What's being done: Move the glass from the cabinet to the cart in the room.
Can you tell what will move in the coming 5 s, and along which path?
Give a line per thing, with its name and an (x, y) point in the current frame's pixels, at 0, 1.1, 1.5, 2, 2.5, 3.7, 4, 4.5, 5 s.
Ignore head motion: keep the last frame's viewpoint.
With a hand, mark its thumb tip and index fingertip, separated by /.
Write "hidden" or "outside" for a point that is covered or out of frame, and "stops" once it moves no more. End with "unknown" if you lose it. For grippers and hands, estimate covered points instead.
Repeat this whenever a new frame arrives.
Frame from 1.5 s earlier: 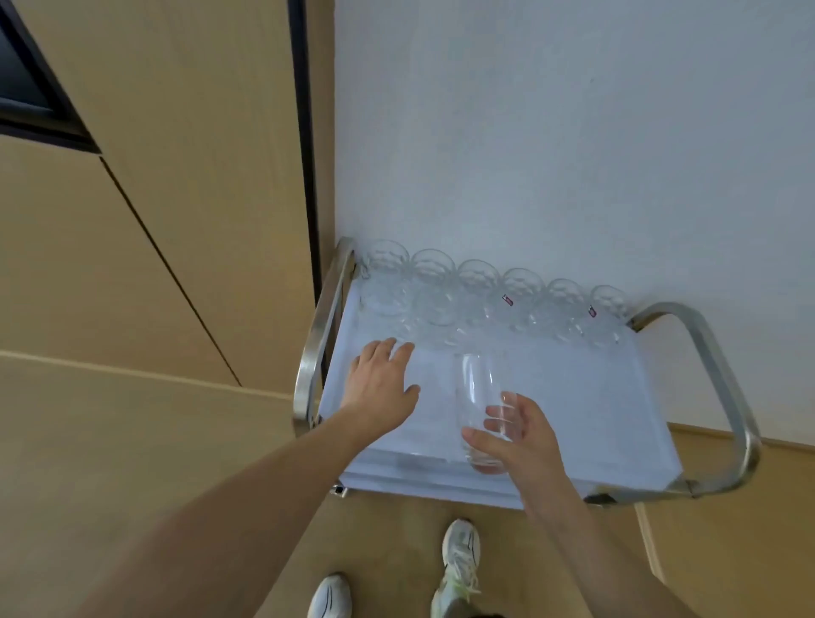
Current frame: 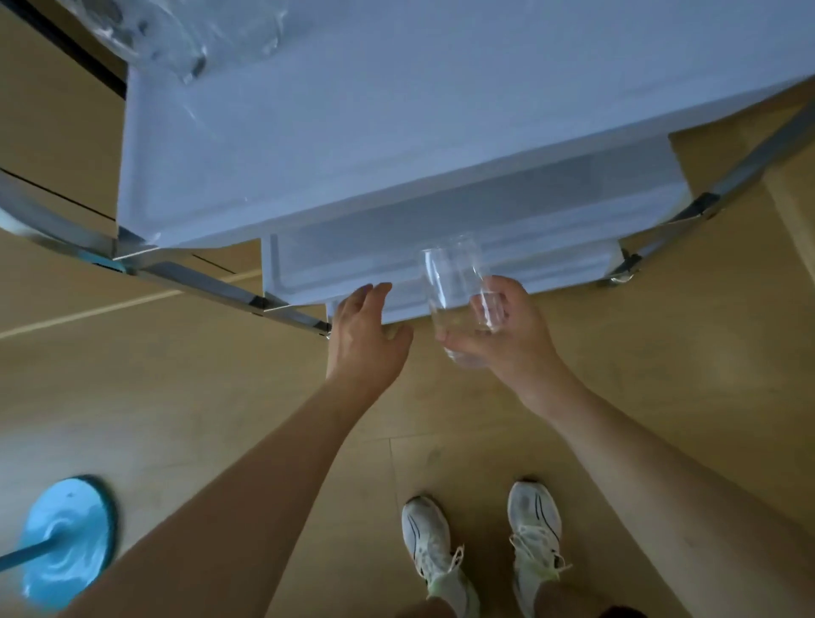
tall clear drinking glass: (458, 301) (355, 218) (315, 174) (296, 150) (300, 159) (300, 159) hidden hidden hidden
left hand: (406, 324)/(386, 284) (334, 235)/(325, 225) (333, 236)/(325, 228) (332, 236)/(324, 235) (332, 235)/(323, 228) (319, 234)/(307, 217) (342, 272)/(329, 245) (211, 76)/outside unknown
right hand: (438, 337)/(469, 283) (347, 240)/(370, 188) (310, 205)/(331, 147) (299, 182)/(319, 145) (321, 199)/(339, 153) (372, 233)/(379, 191) (390, 271)/(403, 224) (329, 125)/outside unknown

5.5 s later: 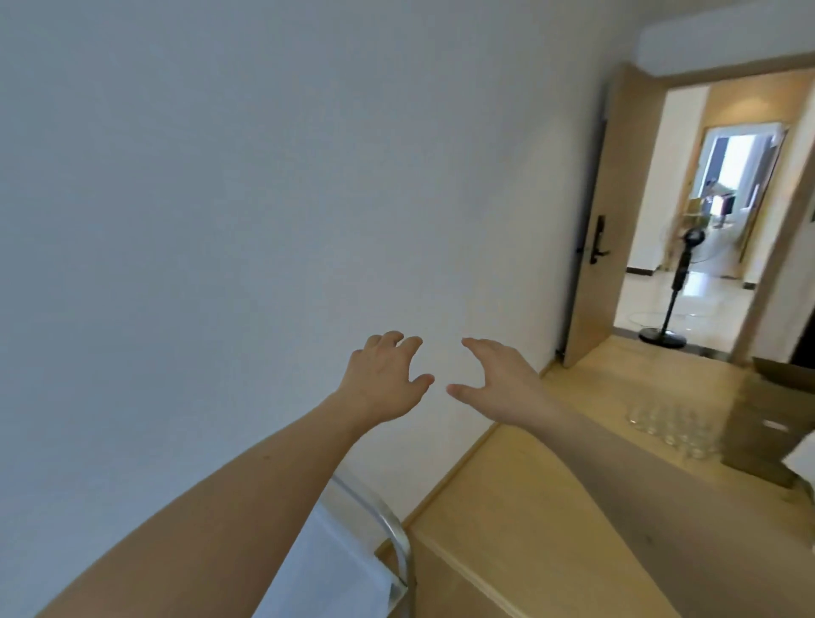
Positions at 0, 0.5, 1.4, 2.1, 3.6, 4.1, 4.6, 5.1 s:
left hand: (430, 371)/(415, 334) (559, 360)/(552, 326) (761, 365)/(755, 338) (782, 334)/(788, 320) outside outside outside outside
right hand: (446, 382)/(465, 334) (574, 383)/(605, 341) (773, 383)/(803, 361) (787, 345)/outside outside outside outside outside

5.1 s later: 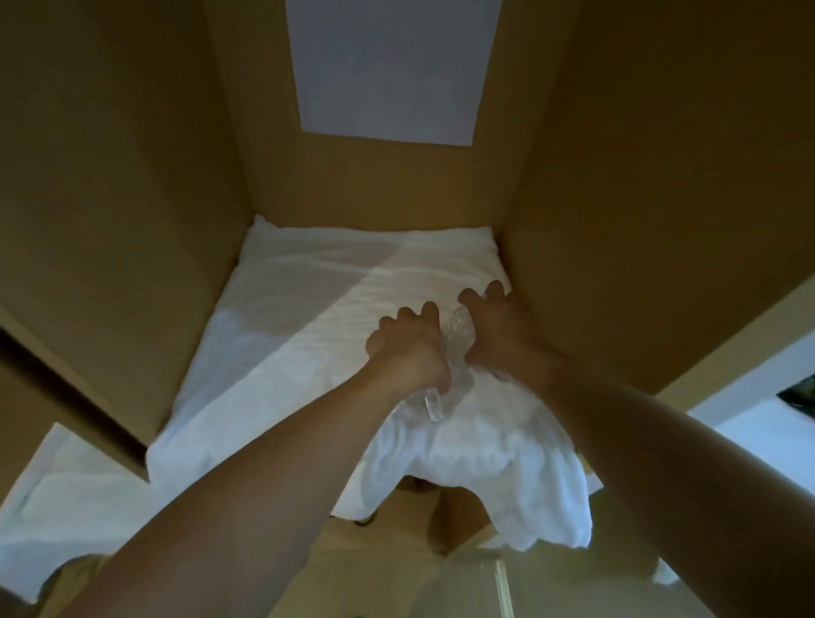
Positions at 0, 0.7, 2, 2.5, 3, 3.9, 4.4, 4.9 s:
clear glass mug with handle: (420, 378) (523, 502) hidden hidden hidden hidden hidden hidden
clear glass mug with handle: (474, 336) (692, 481) hidden hidden hidden hidden hidden hidden
left hand: (447, 389)/(429, 325) (581, 544)/(497, 425) unknown
right hand: (471, 357)/(462, 298) (694, 570)/(759, 411) unknown

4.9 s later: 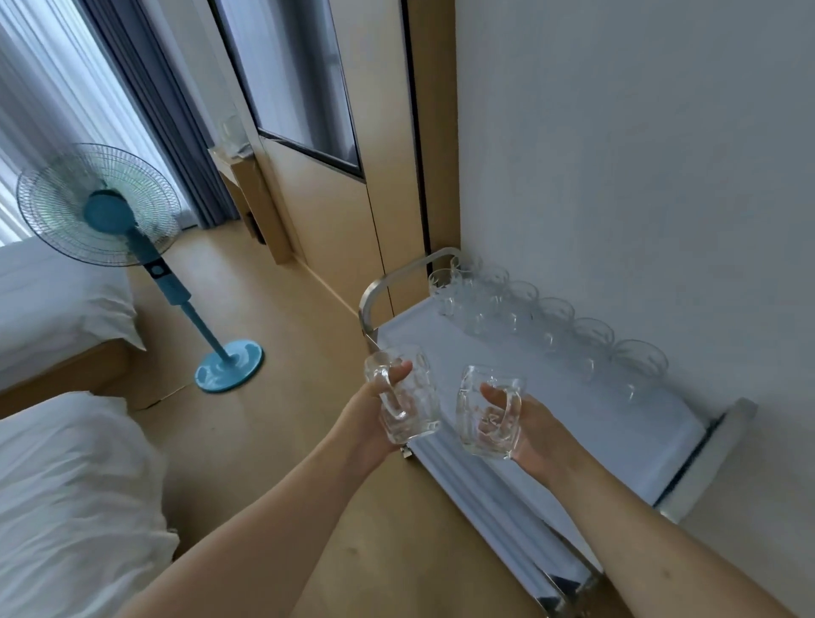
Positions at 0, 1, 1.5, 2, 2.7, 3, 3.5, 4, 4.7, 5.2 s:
clear glass mug with handle: (404, 396) (453, 343) (475, 349) (500, 351) (494, 361) (491, 367) (489, 353) (495, 328) (502, 320) (502, 320)
clear glass mug with handle: (489, 412) (499, 365) (516, 371) (546, 379) (544, 399) (534, 362) (534, 362) (534, 362) (533, 351) (533, 344)
left hand: (418, 370)/(422, 391) (466, 338)/(454, 330) (479, 357)/(467, 332) (506, 367)/(493, 333) (495, 379)/(486, 341) (474, 377)/(474, 349) (477, 318)/(485, 282) (464, 311)/(483, 284) (476, 310)/(501, 290) (496, 329)/(520, 304)
right hand: (479, 391)/(478, 394) (478, 336)/(493, 352) (491, 361)/(522, 355) (508, 369)/(559, 370) (529, 410)/(568, 389) (515, 349)/(533, 338) (462, 349)/(503, 329) (471, 329)/(506, 306) (502, 328)/(541, 315) (509, 355)/(558, 343)

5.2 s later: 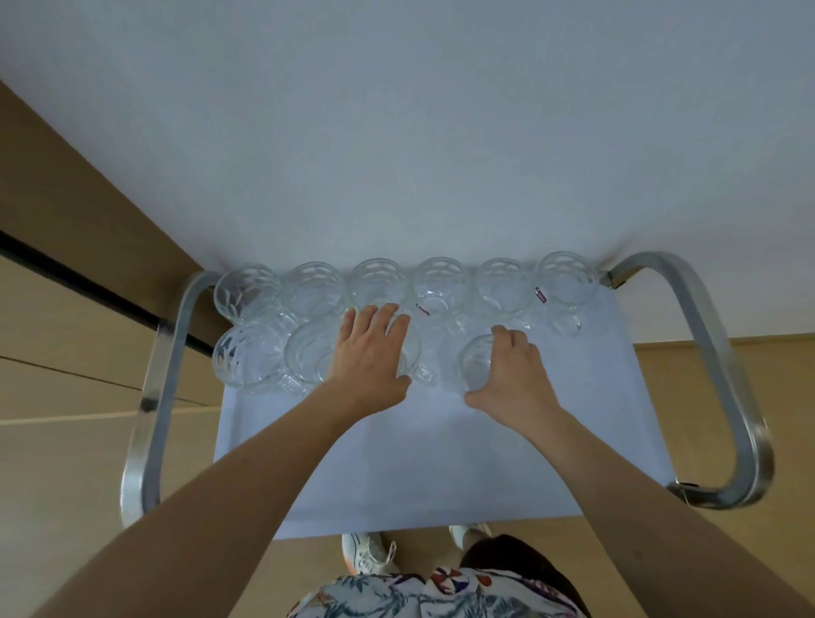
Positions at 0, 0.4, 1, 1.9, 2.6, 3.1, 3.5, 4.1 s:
clear glass mug with handle: (488, 364) (463, 352) (458, 341) hidden hidden hidden hidden hidden
left hand: (411, 372)/(405, 309) (417, 329)/(428, 289) (415, 324)/(420, 293) (610, 402)/(618, 322) outside outside outside outside
right hand: (467, 398)/(496, 329) (448, 384)/(466, 314) (433, 380)/(454, 300) (651, 471)/(722, 389) outside outside outside outside

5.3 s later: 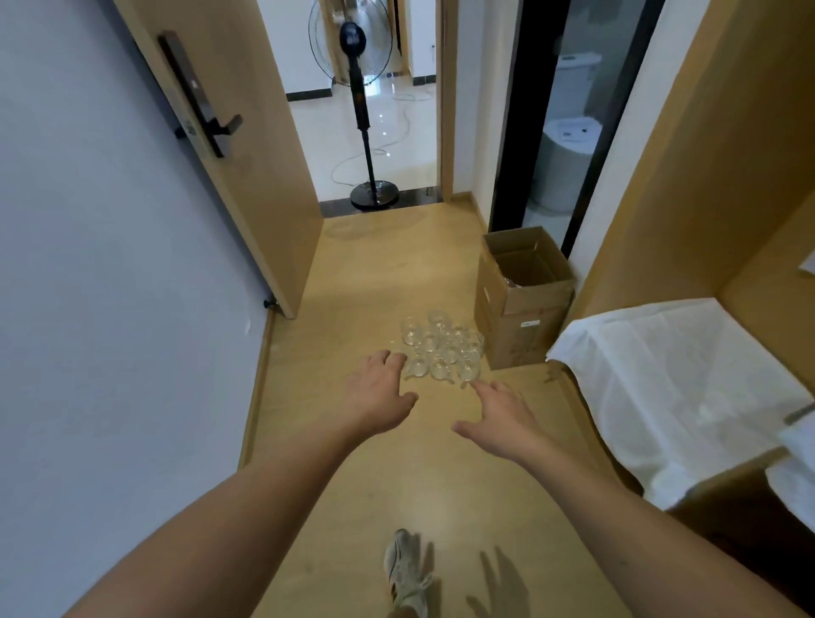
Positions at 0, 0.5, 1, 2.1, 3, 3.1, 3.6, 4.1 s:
clear glass mug with handle: (396, 352) (396, 352) (396, 352) (396, 352) (395, 353) (393, 352) (382, 315) (394, 199)
clear glass mug with handle: (418, 364) (418, 364) (418, 364) (418, 364) (419, 360) (419, 360) (417, 322) (437, 196)
left hand: (415, 390)/(402, 355) (365, 322)/(356, 303) (365, 281)/(353, 274) (391, 355)/(389, 358) (402, 360)/(404, 362) (399, 357)/(401, 362) (384, 318)/(383, 317) (395, 176)/(397, 186)
right hand: (448, 419)/(472, 377) (394, 347)/(420, 324) (389, 292)/(407, 283) (400, 359)/(404, 366) (404, 366)/(403, 364) (406, 364)/(405, 364) (405, 321)/(406, 322) (428, 185)/(427, 193)

